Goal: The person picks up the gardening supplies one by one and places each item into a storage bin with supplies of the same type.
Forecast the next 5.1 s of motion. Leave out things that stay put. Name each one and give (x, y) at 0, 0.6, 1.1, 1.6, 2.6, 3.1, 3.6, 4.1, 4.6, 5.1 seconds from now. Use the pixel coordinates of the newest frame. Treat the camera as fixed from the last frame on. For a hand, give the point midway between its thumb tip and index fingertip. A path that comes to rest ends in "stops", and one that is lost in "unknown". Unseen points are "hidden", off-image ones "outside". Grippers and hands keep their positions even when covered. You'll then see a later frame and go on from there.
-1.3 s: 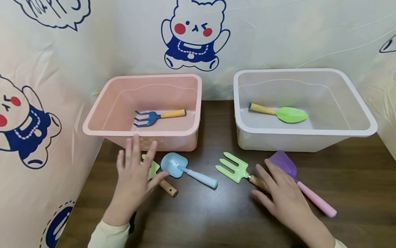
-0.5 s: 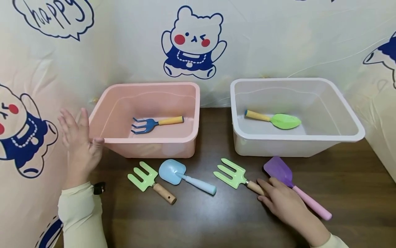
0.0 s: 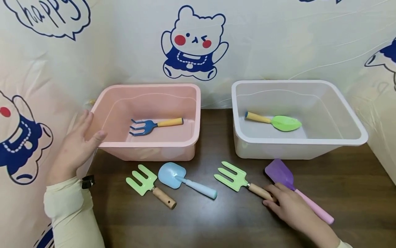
green garden fork with wooden handle: (245, 183) (245, 182) (245, 179) (241, 179) (237, 159) (233, 144) (227, 133) (216, 127) (195, 125) (178, 129)
right hand: (259, 200) (258, 192) (261, 188) (261, 183) (262, 161) (255, 147) (251, 135) (241, 125) (222, 124) (204, 124)

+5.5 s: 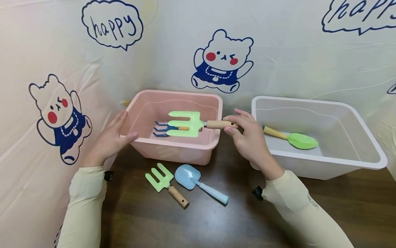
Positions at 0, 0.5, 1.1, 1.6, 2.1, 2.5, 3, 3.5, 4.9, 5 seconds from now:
green garden fork with wooden handle: (201, 124) (188, 115) (182, 112) (176, 115) (174, 114) (174, 113) (179, 138) stops
right hand: (219, 124) (205, 113) (197, 110) (191, 112) (189, 113) (188, 111) (181, 112) (188, 121) (175, 201) (176, 202)

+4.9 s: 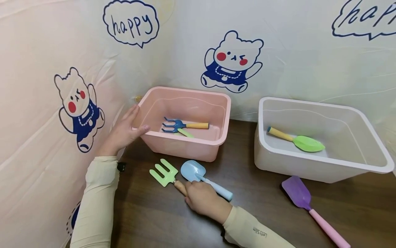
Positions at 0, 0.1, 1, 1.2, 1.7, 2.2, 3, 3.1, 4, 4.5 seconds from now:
green garden fork with wooden handle: (173, 180) (173, 182) (175, 185) (176, 182) (182, 175) (198, 138) (191, 109) (191, 108) (187, 105) (187, 107)
right hand: (180, 195) (181, 196) (188, 196) (189, 190) (198, 175) (217, 139) (207, 113) (207, 112) (203, 107) (202, 109)

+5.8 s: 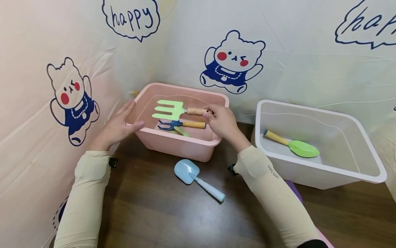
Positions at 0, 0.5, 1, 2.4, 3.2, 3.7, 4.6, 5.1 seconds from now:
green garden fork with wooden handle: (183, 110) (181, 112) (179, 113) (183, 135) stops
light blue shovel: (197, 180) (197, 180) (197, 180) (197, 180) (197, 180) (200, 182) (184, 189) (185, 187)
right hand: (197, 112) (195, 114) (194, 114) (308, 135) (362, 151) unknown

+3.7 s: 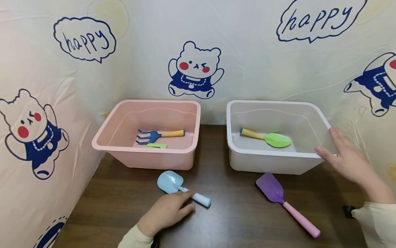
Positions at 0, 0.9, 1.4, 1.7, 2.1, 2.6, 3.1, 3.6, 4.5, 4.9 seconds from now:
light blue shovel: (183, 189) (169, 199) (169, 196) (176, 193) (187, 184) (198, 174) (207, 157) (233, 145) (271, 127) (277, 124)
left hand: (189, 199) (140, 208) (141, 201) (148, 195) (156, 185) (165, 172) (173, 158) (197, 145) (231, 127) (237, 124)

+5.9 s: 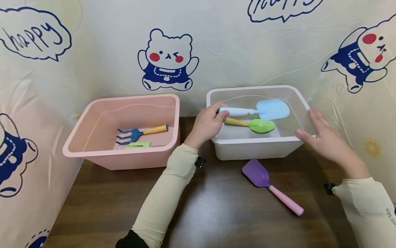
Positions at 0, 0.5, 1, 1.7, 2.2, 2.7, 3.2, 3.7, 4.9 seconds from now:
light blue shovel: (254, 112) (257, 104) (255, 102) (227, 136) stops
purple shovel with pink handle: (271, 187) (271, 187) (271, 187) (271, 187) (271, 187) (271, 187) (263, 189) (260, 185) (251, 172)
left hand: (223, 110) (226, 103) (223, 101) (226, 91) (237, 111) (296, 202) (267, 222) (235, 191) (227, 168)

